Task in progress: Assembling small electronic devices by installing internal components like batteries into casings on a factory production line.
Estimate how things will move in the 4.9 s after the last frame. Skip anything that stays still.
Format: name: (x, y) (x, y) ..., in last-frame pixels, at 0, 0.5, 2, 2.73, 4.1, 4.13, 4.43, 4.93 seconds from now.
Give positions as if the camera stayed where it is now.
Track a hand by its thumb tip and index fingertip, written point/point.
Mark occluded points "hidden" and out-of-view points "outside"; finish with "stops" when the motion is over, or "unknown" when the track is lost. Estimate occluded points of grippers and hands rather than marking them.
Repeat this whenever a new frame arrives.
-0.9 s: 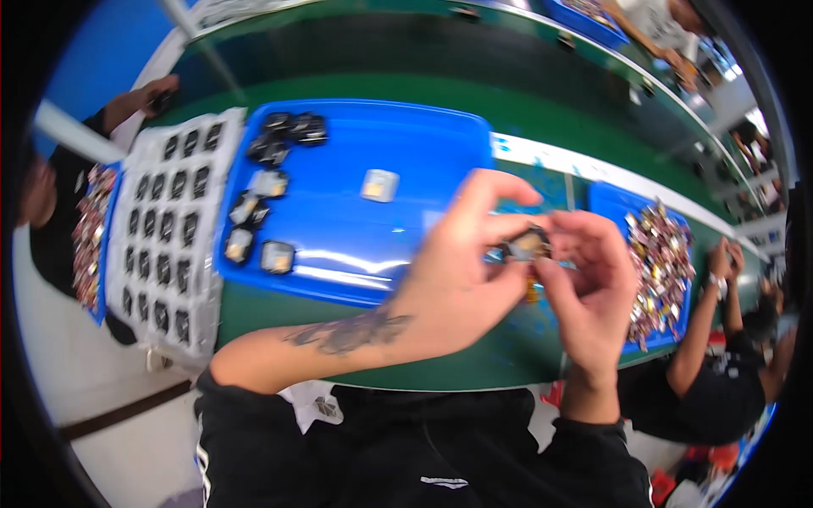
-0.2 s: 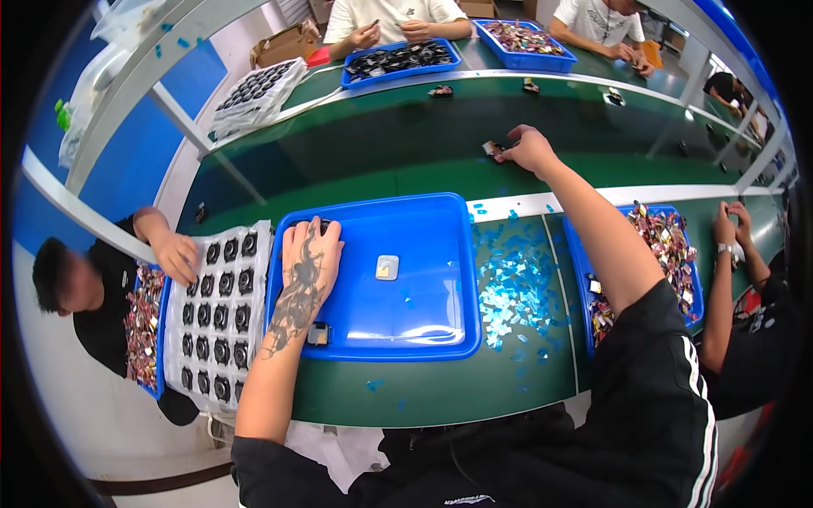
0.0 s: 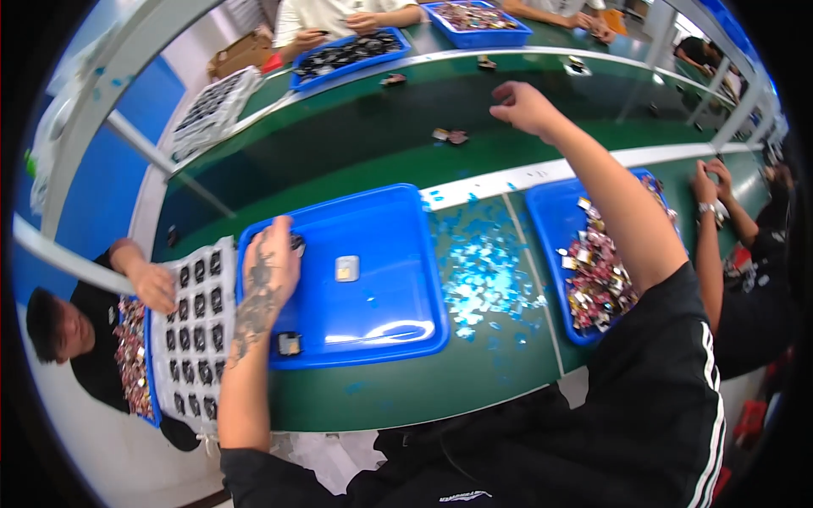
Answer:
black watch casing: (296, 243) (385, 222) (462, 290) (432, 289) (464, 265) (465, 265) (472, 268) (455, 261)
red circuit board with battery: hidden hidden (495, 298) (470, 294) hidden hidden hidden (472, 290)
left hand: (289, 250)/(288, 223) (378, 215)/(385, 198) (483, 314)/(484, 301) (471, 280)/(476, 279) (470, 294)/(468, 237) (470, 294)/(469, 237) (468, 300)/(473, 243) (456, 282)/(454, 228)
right hand: (493, 117)/(497, 102) (573, 257)/(575, 247) (494, 278)/(494, 285) (485, 294)/(483, 278) (480, 277)/(488, 270) (479, 278)/(490, 270) (484, 284)/(502, 280) (501, 296)/(505, 276)

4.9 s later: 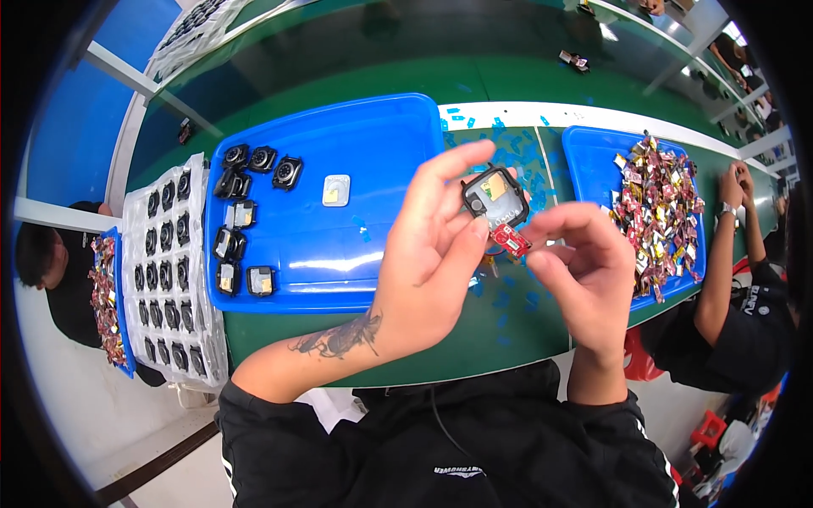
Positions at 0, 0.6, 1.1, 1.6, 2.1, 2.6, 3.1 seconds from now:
black watch casing: (494, 197) (506, 251) (500, 234) (507, 236) (495, 218) (487, 74) (501, 71)
red circuit board with battery: (509, 240) (520, 248) (519, 236) (520, 236) (494, 215) (481, 71) (497, 66)
black watch casing: (287, 173) (287, 173) (287, 173) (287, 173) (287, 173) (278, 161) (298, 155)
left hand: (484, 224)/(489, 152) (502, 268)/(518, 255) (504, 257)/(515, 194) (505, 256)/(523, 201) (500, 242)/(499, 175) (304, 183)/(295, 163) (296, 149)/(301, 123)
right hand: (535, 251)/(544, 226) (544, 256)/(548, 248) (526, 252)/(561, 220) (526, 250)/(563, 217) (511, 234)/(529, 184) (488, 78)/(498, 60) (607, 132)/(608, 133)

